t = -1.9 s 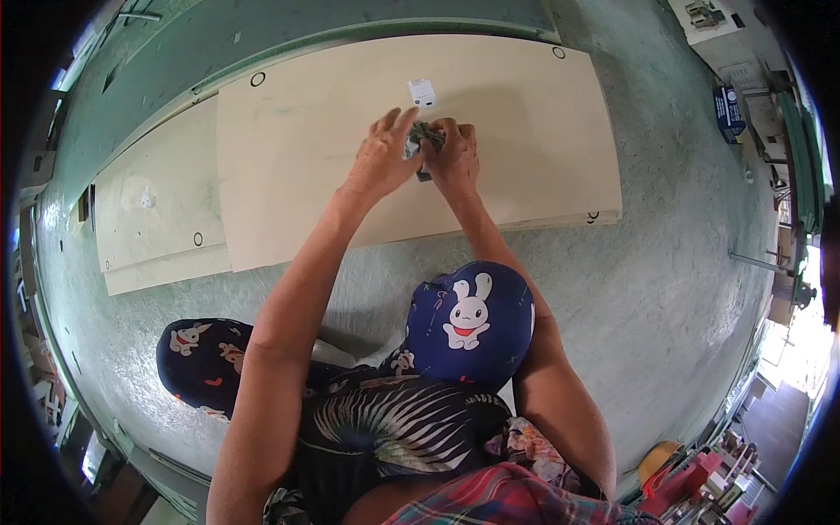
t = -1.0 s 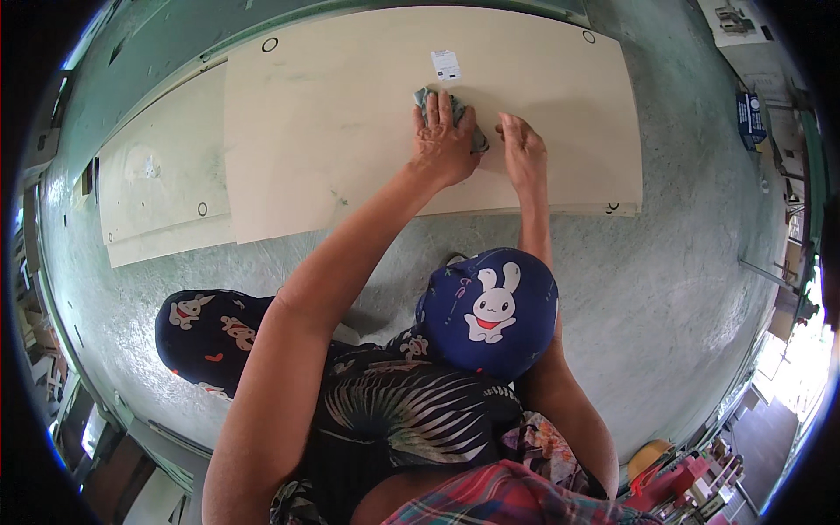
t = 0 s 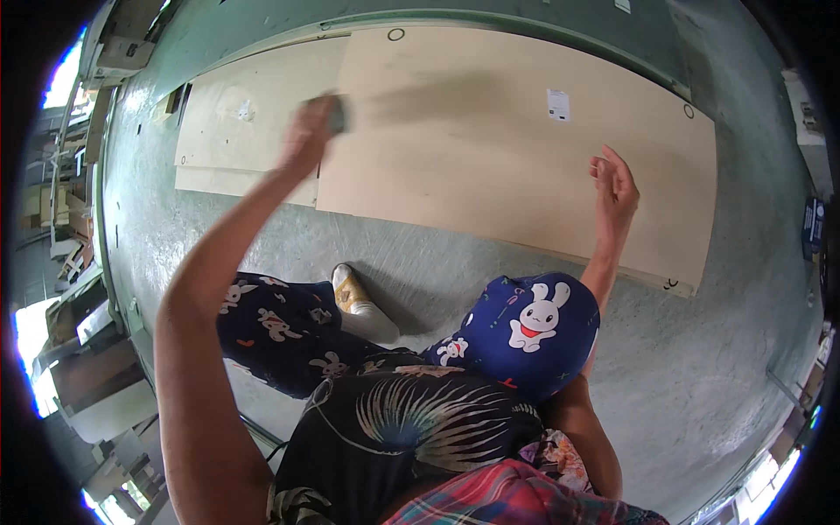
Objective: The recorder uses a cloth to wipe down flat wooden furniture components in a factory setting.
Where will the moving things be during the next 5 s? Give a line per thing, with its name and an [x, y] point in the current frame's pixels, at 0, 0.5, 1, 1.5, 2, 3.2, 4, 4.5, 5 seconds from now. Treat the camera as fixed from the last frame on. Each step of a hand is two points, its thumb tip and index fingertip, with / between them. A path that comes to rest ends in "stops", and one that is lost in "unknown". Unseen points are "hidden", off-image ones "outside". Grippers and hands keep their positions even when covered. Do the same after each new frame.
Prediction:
blue-green wiping cloth: [333, 114] [560, 179] [287, 105] [553, 105] [254, 151] [305, 74] [358, 44] [281, 58] [242, 85]
left hand: [335, 133]/[344, 104] [552, 213]/[569, 198] [299, 112]/[299, 89] [541, 134]/[559, 121] [244, 147]/[243, 142] [296, 74]/[306, 53] [359, 55]/[357, 34] [280, 63]/[272, 44] [239, 95]/[241, 70]
right hand: [606, 165]/[605, 153] [637, 187]/[636, 175] [616, 178]/[613, 168] [613, 191]/[612, 181] [602, 182]/[600, 173] [587, 143]/[586, 135] [404, 12]/[424, 7] [334, 30]/[349, 28] [288, 36]/[299, 30]

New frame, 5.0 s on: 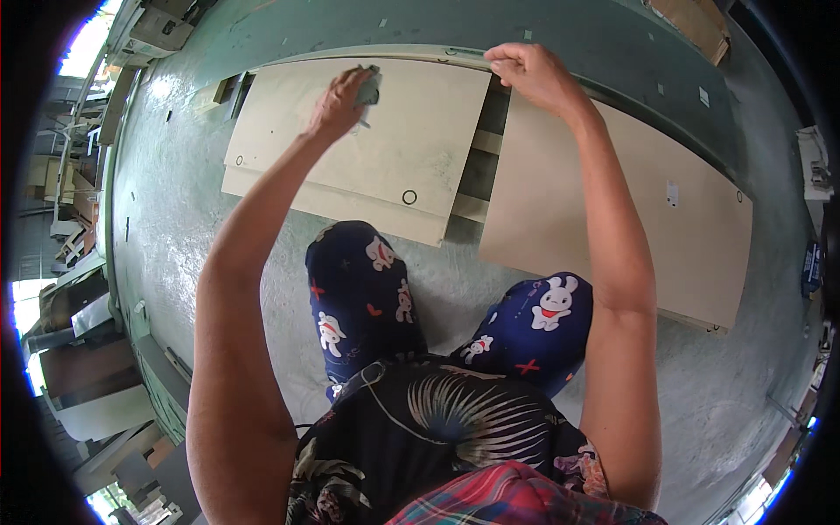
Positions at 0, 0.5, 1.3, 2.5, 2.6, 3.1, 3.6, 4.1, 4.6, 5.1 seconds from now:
blue-green wiping cloth: [367, 89] [448, 183] [368, 118] [463, 140] [414, 89] [467, 113] [399, 63] [358, 62] [301, 107] [431, 141]
left hand: [360, 101]/[370, 71] [444, 212]/[463, 201] [360, 150]/[375, 129] [456, 154]/[473, 154] [408, 104]/[418, 99] [466, 129]/[480, 123] [396, 78]/[405, 68] [371, 86]/[377, 67] [315, 123]/[317, 111] [431, 162]/[445, 150]
right hand: [498, 64]/[496, 58] [568, 139]/[566, 129] [546, 138]/[546, 132] [540, 171]/[566, 134] [539, 171]/[563, 133] [539, 172]/[565, 135] [543, 173]/[573, 138] [546, 173]/[573, 135] stops

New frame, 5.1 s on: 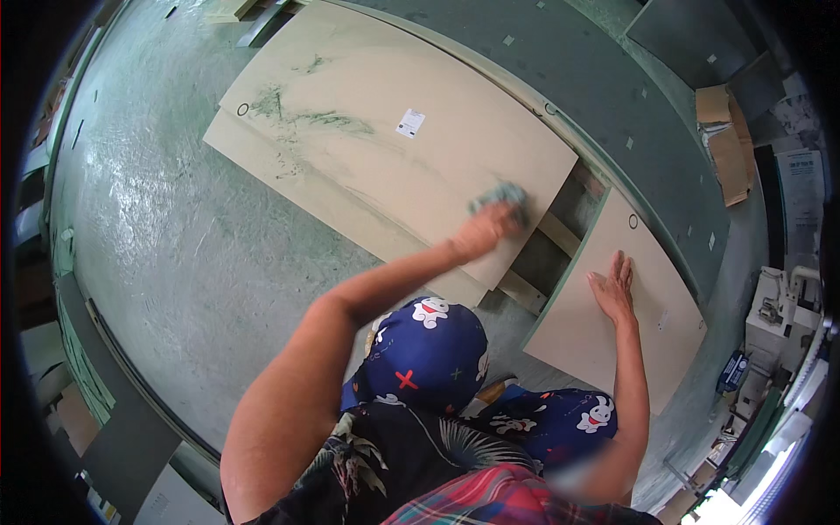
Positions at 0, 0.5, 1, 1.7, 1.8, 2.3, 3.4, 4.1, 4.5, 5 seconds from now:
blue-green wiping cloth: [503, 203] [243, 130] [499, 253] [390, 193] [472, 267] [365, 206] [514, 191] [507, 227] [256, 117] [476, 135]
left hand: [495, 226]/[513, 220] [240, 135]/[244, 118] [491, 278]/[507, 272] [370, 236]/[387, 221] [441, 292]/[461, 284] [346, 224]/[366, 214] [504, 218]/[520, 189] [486, 240]/[509, 231] [272, 119]/[267, 105] [469, 159]/[482, 138]

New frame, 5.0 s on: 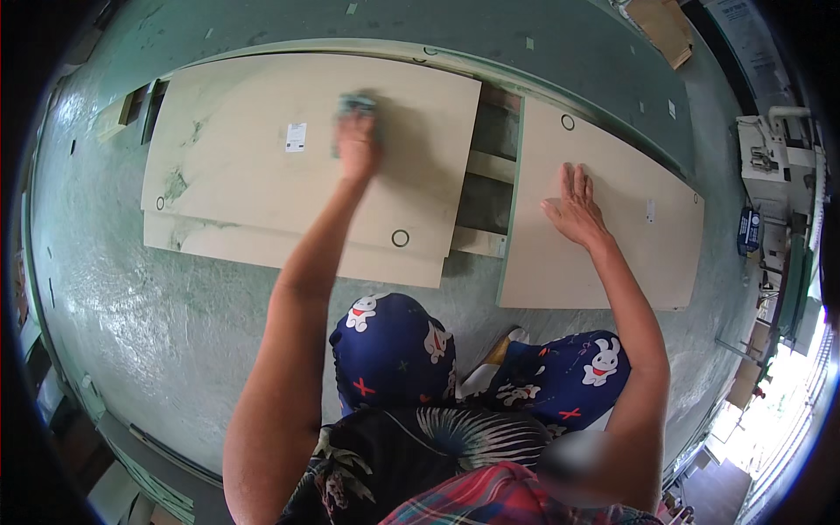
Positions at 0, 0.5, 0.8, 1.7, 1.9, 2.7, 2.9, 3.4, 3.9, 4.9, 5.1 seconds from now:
blue-green wiping cloth: [358, 113] [390, 79] [413, 69] [421, 193] [403, 185] [375, 183] [339, 189] [292, 199] [291, 199] [183, 274] [184, 259]
left hand: [364, 139]/[364, 113] [389, 112]/[397, 83] [417, 94]/[426, 76] [396, 224]/[418, 205] [391, 210]/[406, 188] [368, 213]/[384, 184] [336, 215]/[346, 188] [327, 211]/[333, 185] [335, 197]/[341, 172] [191, 274]/[177, 255] [194, 260]/[182, 237]

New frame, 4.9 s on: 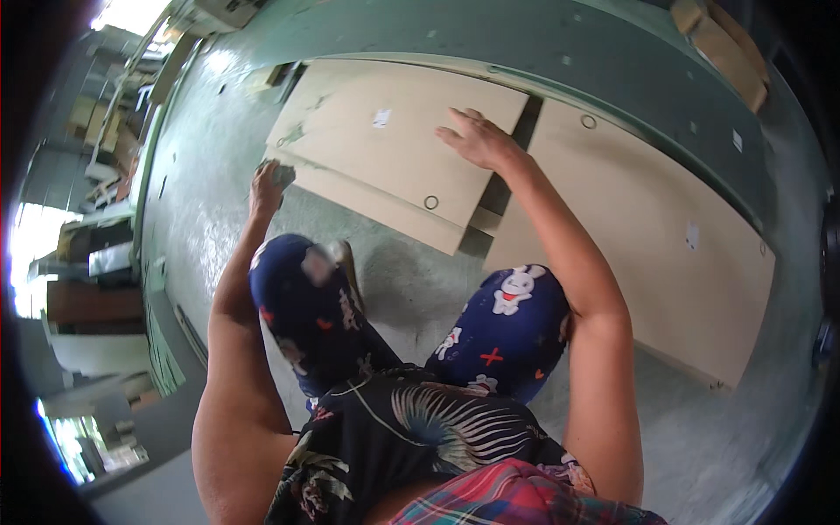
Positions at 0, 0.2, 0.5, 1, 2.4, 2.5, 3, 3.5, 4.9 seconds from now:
blue-green wiping cloth: [280, 175] [285, 166] [332, 146] [383, 139] [254, 178] [243, 175] [291, 146] [367, 113] [308, 86]
left hand: [284, 177]/[281, 162] [291, 170]/[289, 153] [334, 152]/[338, 138] [373, 158]/[380, 142] [254, 180]/[257, 175] [244, 176]/[246, 172] [288, 155]/[290, 144] [368, 129]/[378, 119] [319, 87]/[317, 77]
right hand: [440, 134]/[457, 111] [459, 135]/[476, 114] [498, 132]/[514, 122] [536, 169]/[550, 176] [470, 118]/[482, 120] [484, 118]/[497, 120] [483, 121]/[494, 123] [499, 134]/[509, 137] [510, 170]/[522, 170]

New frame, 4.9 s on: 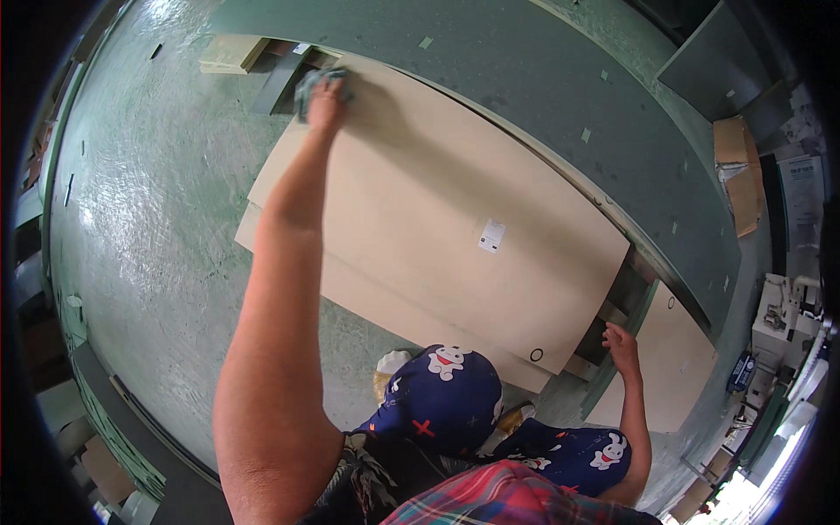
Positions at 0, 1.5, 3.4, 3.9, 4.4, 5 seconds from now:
blue-green wiping cloth: [319, 91] [482, 249] [387, 216] [261, 177] [472, 132] [584, 266]
left hand: [338, 98]/[337, 79] [471, 284]/[490, 269] [367, 250]/[376, 231] [267, 170]/[258, 157] [500, 166]/[509, 147] [567, 262]/[594, 253]
right hand: [607, 330]/[607, 321] [609, 315]/[609, 305] [608, 316]/[609, 307] [611, 328]/[612, 318] [611, 350]/[611, 339] [614, 353]/[614, 341]

